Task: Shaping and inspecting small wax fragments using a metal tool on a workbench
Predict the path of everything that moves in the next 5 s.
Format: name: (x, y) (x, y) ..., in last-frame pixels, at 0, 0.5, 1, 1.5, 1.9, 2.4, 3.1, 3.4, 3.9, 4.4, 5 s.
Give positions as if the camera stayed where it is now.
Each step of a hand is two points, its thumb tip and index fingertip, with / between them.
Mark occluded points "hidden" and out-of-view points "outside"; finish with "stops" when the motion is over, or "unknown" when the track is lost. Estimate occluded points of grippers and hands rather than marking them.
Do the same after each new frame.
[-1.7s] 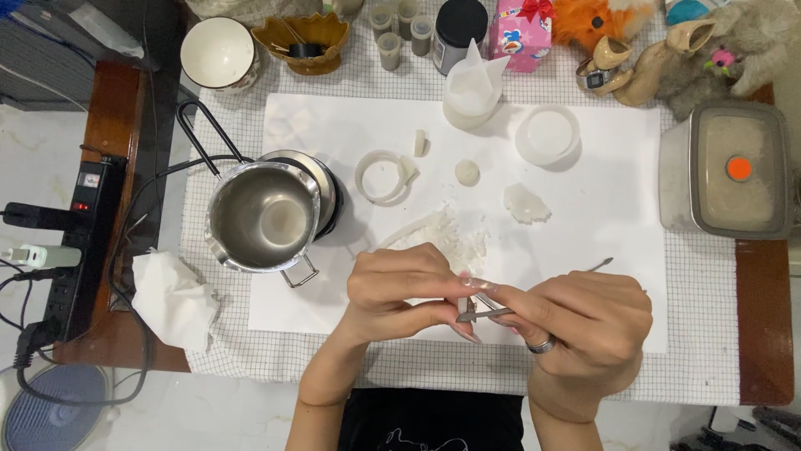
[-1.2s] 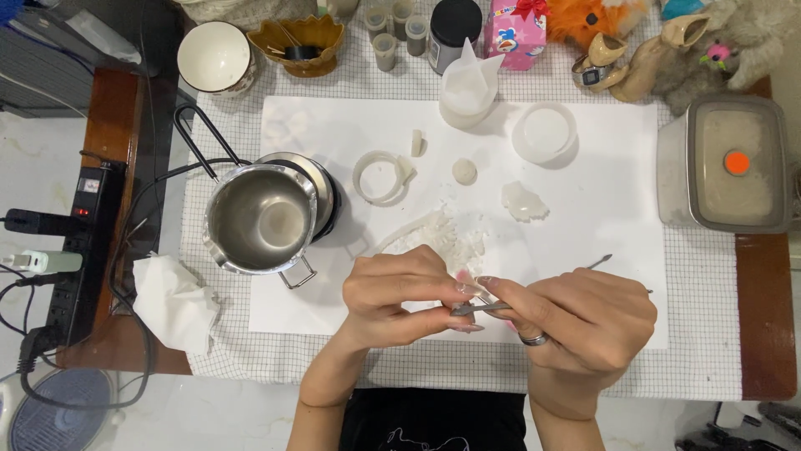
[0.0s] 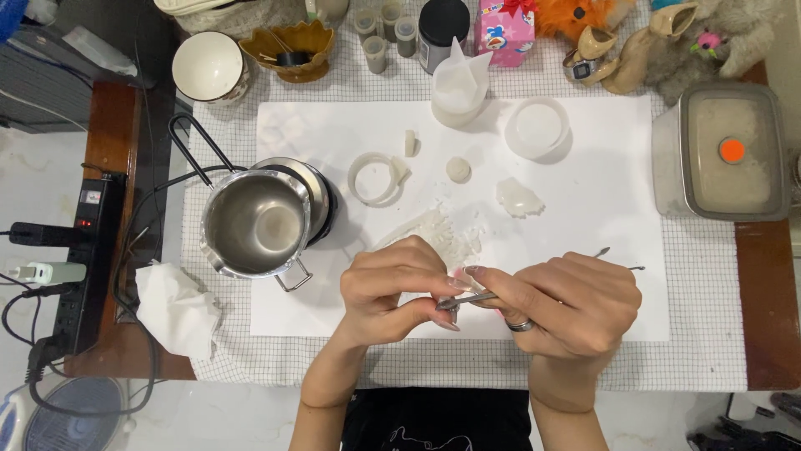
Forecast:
thin metal carving tool: (486, 296) (488, 293) (488, 291) (496, 281) (496, 244) (473, 236) (496, 254) hidden hidden hidden hidden
small white wax fragment: (452, 301) (453, 301) (456, 300) (460, 288) (440, 245) (420, 233) (414, 218) (422, 219) (451, 255) (473, 265) (474, 242)
left hand: (457, 316)/(456, 288) (456, 317)/(458, 289) (457, 315)/(457, 291) (466, 311)/(466, 286) (444, 258)/(454, 223) (408, 225)/(430, 242) (405, 213)/(405, 236) (414, 220)/(417, 243) (453, 261)/(457, 258) (462, 266)/(466, 272) (440, 243)/(451, 269)
right hand: (539, 274)/(479, 272) (509, 274)/(481, 269) (506, 277)/(484, 269) (519, 317)/(490, 256) (495, 242)/(491, 228) (478, 240)/(462, 224) (487, 244)/(479, 225) (488, 240)/(482, 248) (500, 246)/(484, 245) (481, 260)/(481, 252) (491, 220)/(477, 243)

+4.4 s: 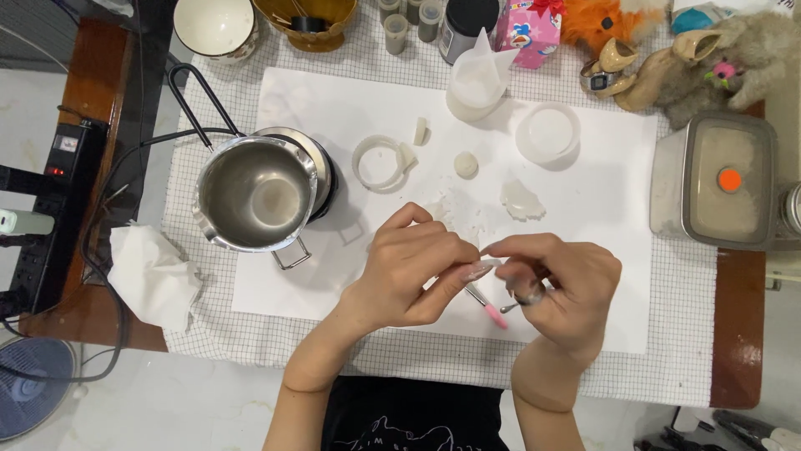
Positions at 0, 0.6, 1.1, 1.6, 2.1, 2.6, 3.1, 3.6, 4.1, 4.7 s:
thin metal carving tool: hidden hidden hidden hidden hidden (521, 191) (553, 226) stops
small white wax fragment: (489, 263) (489, 239) (462, 254) (464, 256) (434, 231) (470, 239) hidden hidden hidden (403, 241)
left hand: (481, 262)/(481, 269) (461, 237)/(466, 264) (465, 236)/(455, 273) (458, 227)/(450, 270) (426, 218)/(430, 240) (473, 238)/(470, 250) (467, 224)/(453, 257) (464, 237)/(466, 275) (477, 266)/(461, 264) (395, 214)/(397, 269)
right hand: (498, 259)/(496, 251) (511, 219)/(491, 241) (464, 252)/(465, 260) (476, 252)/(471, 267) (561, 189)/(562, 178) (537, 207)/(531, 184) (452, 245)/(462, 239) (469, 272)/(475, 266) (473, 257)/(477, 287) (541, 307)/(523, 272)

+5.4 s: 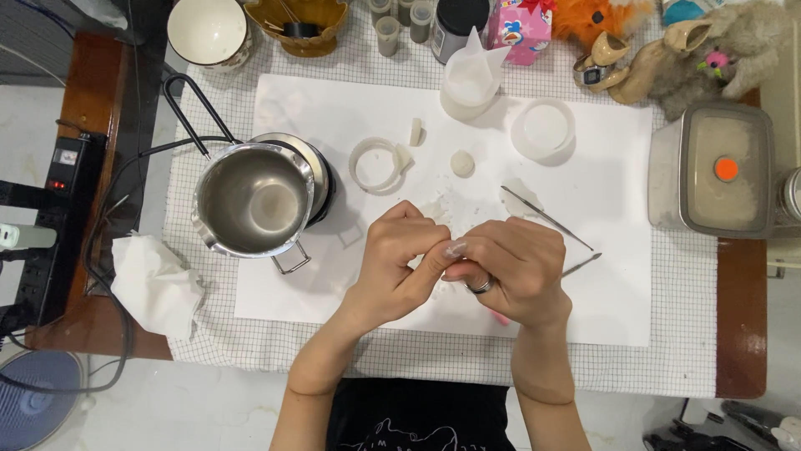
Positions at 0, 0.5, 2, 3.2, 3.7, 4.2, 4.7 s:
thin metal carving tool: (548, 218) (548, 218) (548, 218) (548, 218) (544, 211) (553, 183) (481, 228)
small white wax fragment: (421, 215) (438, 200) hidden (460, 195) (448, 185) (434, 182) (436, 204)
large flat irregular wax chunk: (519, 198) (519, 198) (519, 198) (519, 198) (519, 198) (517, 194) (530, 185)
left hand: (457, 239)/(439, 278) (438, 206)/(442, 193) (476, 206)/(449, 240) (461, 193)/(460, 202) (445, 184)/(475, 185) (436, 181)/(457, 170) (428, 197)/(458, 192)
right hand: (444, 272)/(454, 258) (495, 218)/(511, 243) (464, 225)/(476, 229) (521, 203)/(526, 188) (532, 211)/(540, 195) (544, 166)/(546, 166) (488, 231)/(482, 233)

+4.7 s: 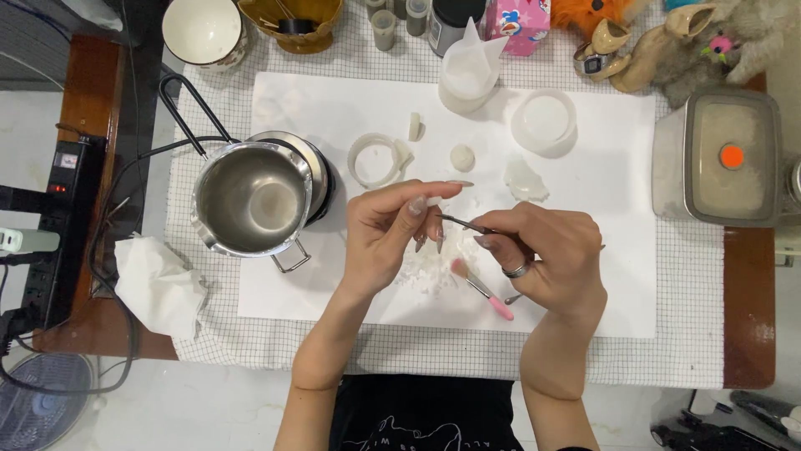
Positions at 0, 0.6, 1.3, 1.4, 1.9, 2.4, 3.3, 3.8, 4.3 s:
thin metal carving tool: (476, 227) (469, 246) (461, 237) (461, 234) (466, 252) (467, 259) (464, 250) (465, 240) (470, 244)
small white wax fragment: (433, 202) (437, 244) (427, 233) (426, 231) (433, 250) (435, 260) (428, 251) (410, 242) (397, 217)
left hand: (425, 195)/(454, 189) (455, 251)/(452, 225) (445, 243)/(438, 217) (446, 246)/(435, 212) (459, 262)/(452, 222) (460, 272)/(453, 230) (440, 250)/(441, 233) (437, 251)/(431, 208) (415, 218)/(414, 226)
right hand: (486, 228)/(480, 230) (470, 246)/(464, 246) (467, 241)/(463, 240) (469, 240)/(461, 240) (476, 249)/(470, 256) (472, 258)/(469, 261) (463, 250)/(461, 251) (466, 238)/(474, 237) (469, 241)/(476, 241)

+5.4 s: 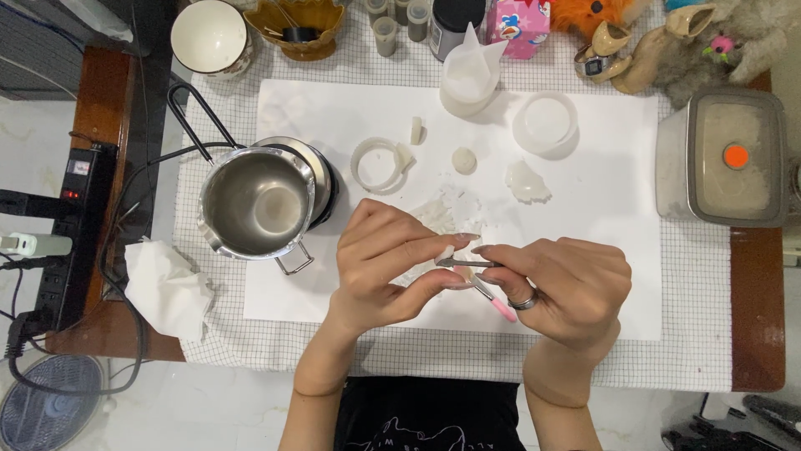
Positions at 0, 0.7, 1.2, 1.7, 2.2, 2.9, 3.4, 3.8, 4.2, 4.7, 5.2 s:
thin metal carving tool: (478, 263) (466, 278) (462, 284) (463, 277) (458, 286) (451, 286) (452, 277) (441, 260) (447, 263) (450, 275) (445, 281)
small white wax fragment: (446, 254) (442, 264) (441, 275) (443, 268) (438, 278) (444, 278) (442, 273) (437, 254) (440, 263) (443, 275) (439, 283)
left hand: (471, 279)/(468, 242) (461, 284)/(447, 262) (467, 283)/(444, 273) (458, 274)/(449, 259) (469, 295)/(443, 280) (461, 288)/(444, 277) (461, 279)/(441, 270) (456, 261)/(439, 258) (458, 261)/(443, 263) (459, 279)/(449, 270) (456, 286)/(444, 271)
right hand: (483, 265)/(486, 255) (478, 278)/(449, 251) (475, 290)/(449, 261) (485, 279)/(458, 261) (473, 288)/(449, 261) (467, 288)/(453, 265) (471, 288)/(442, 254) (468, 266)/(443, 237) (470, 265)/(451, 246) (471, 276)/(454, 259) (470, 283)/(448, 268)

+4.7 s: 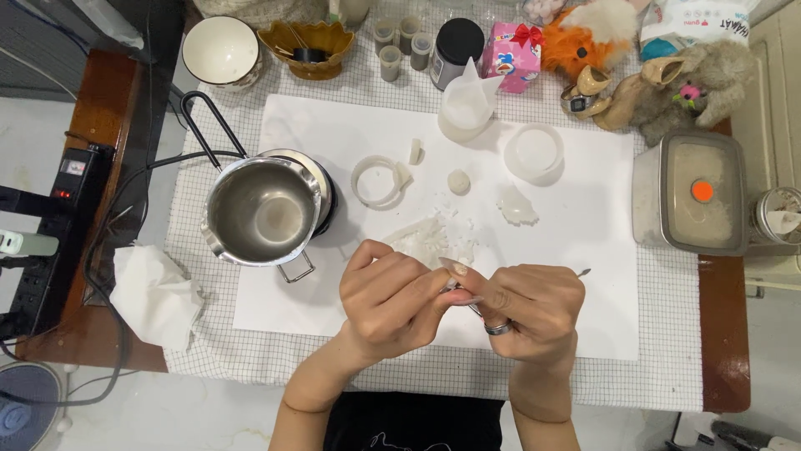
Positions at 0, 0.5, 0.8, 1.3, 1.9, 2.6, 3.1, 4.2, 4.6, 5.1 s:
thin metal carving tool: (453, 286) (448, 291) (449, 292) (461, 284) (484, 299) (456, 290) (458, 292) (472, 314) (461, 318) (464, 317)
small white wax fragment: (449, 284) (445, 291) (449, 290) (451, 285) (431, 272) (447, 289) (453, 289) (458, 311) (449, 319) (451, 318)
left hand: (465, 288)/(454, 280) (462, 294)/(449, 280) (462, 296)/(447, 286) (454, 286)/(448, 281) (426, 284)/(431, 281) (448, 295)/(443, 280) (447, 285)/(448, 281) (470, 317)/(456, 306) (462, 321)/(440, 314) (464, 315)/(448, 307)
right hand: (472, 287)/(458, 270) (471, 294)/(452, 278) (477, 293)/(451, 279) (469, 289)/(445, 264) (473, 303)/(448, 255) (469, 297)/(450, 274) (469, 295)/(450, 275) (480, 312)/(455, 290) (479, 314)/(448, 296) (471, 320)/(447, 288)

